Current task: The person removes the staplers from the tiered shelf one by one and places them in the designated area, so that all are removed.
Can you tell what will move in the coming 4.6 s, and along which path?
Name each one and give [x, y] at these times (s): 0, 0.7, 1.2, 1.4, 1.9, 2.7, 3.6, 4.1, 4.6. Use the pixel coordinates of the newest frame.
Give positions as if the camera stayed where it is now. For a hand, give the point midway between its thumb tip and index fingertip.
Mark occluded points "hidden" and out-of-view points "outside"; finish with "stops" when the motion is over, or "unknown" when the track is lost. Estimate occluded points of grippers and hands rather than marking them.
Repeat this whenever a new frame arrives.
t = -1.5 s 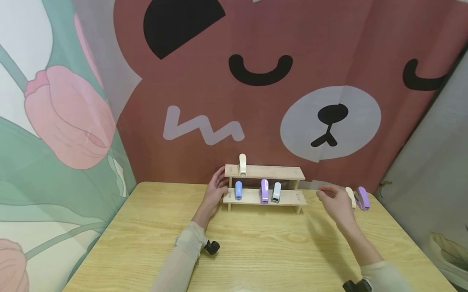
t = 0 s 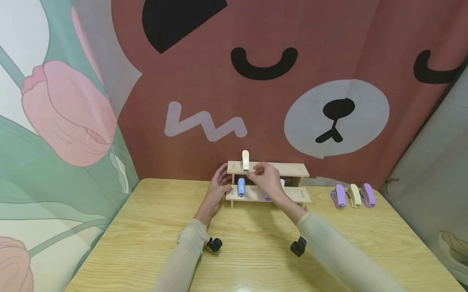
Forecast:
cream stapler: [246, 161] [246, 160] [245, 160] [245, 160] [250, 159] [273, 156] [317, 169] [328, 181] [323, 190]
right hand: [252, 172] [246, 169] [246, 170] [246, 169] [250, 169] [273, 167] [317, 178] [328, 191] [323, 199]

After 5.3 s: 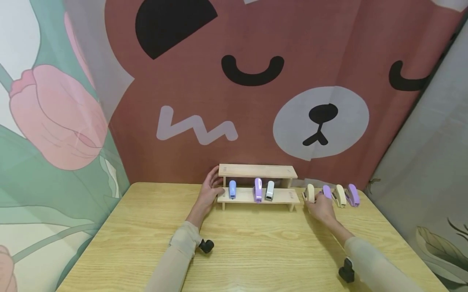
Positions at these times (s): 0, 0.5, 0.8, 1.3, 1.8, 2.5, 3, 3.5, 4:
right hand: [311, 204] [311, 205] [312, 205] [312, 203] [301, 204] [280, 196] [271, 194] [273, 195] [276, 195]

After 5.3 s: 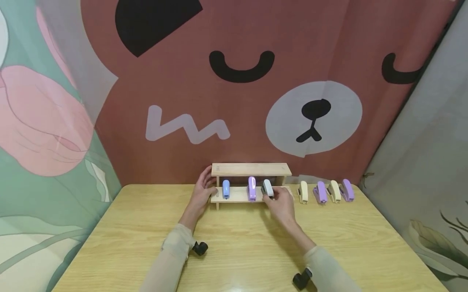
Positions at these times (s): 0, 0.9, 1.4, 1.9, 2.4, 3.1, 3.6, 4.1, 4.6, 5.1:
pale gray-blue stapler: [268, 188] [273, 183] [293, 189] [316, 191] [333, 191] [350, 196] [353, 203] [353, 206] stops
right hand: [269, 194] [273, 190] [292, 193] [317, 196] [336, 197] [351, 203] [355, 209] [357, 212] [356, 214] [361, 207]

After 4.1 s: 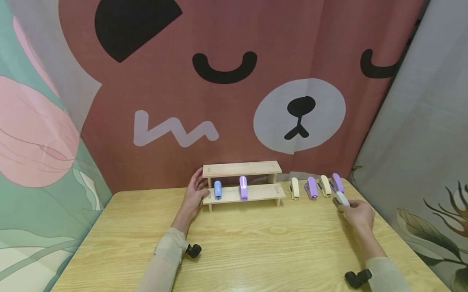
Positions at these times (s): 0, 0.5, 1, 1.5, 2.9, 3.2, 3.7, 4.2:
right hand: [347, 206] [347, 207] [350, 200] [348, 187] [282, 197] [265, 200] [246, 195] [244, 195]

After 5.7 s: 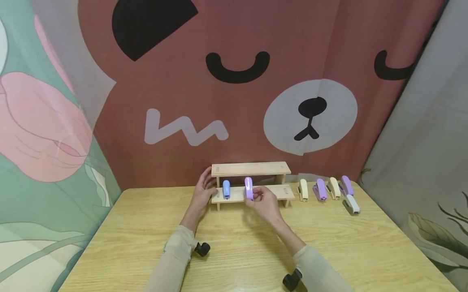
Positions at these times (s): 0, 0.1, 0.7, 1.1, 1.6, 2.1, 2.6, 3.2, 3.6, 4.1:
purple stapler: [249, 188] [248, 187] [252, 183] [256, 180] [260, 180] [267, 181] [282, 186] [308, 193] [322, 193] [333, 199]
right hand: [250, 197] [250, 196] [253, 192] [258, 189] [262, 189] [268, 190] [284, 193] [312, 201] [324, 203] [335, 208]

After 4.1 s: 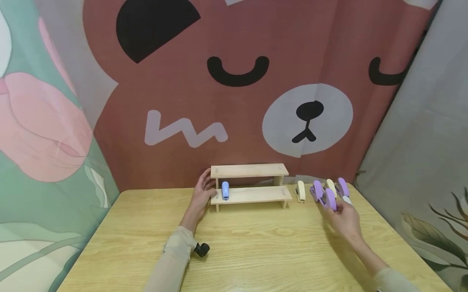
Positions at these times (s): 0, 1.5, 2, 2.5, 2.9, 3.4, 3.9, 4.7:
purple stapler: [330, 200] [335, 207] stops
right hand: [331, 208] [340, 216] [340, 215] [341, 209] [325, 203] [301, 199] [275, 198] [238, 200]

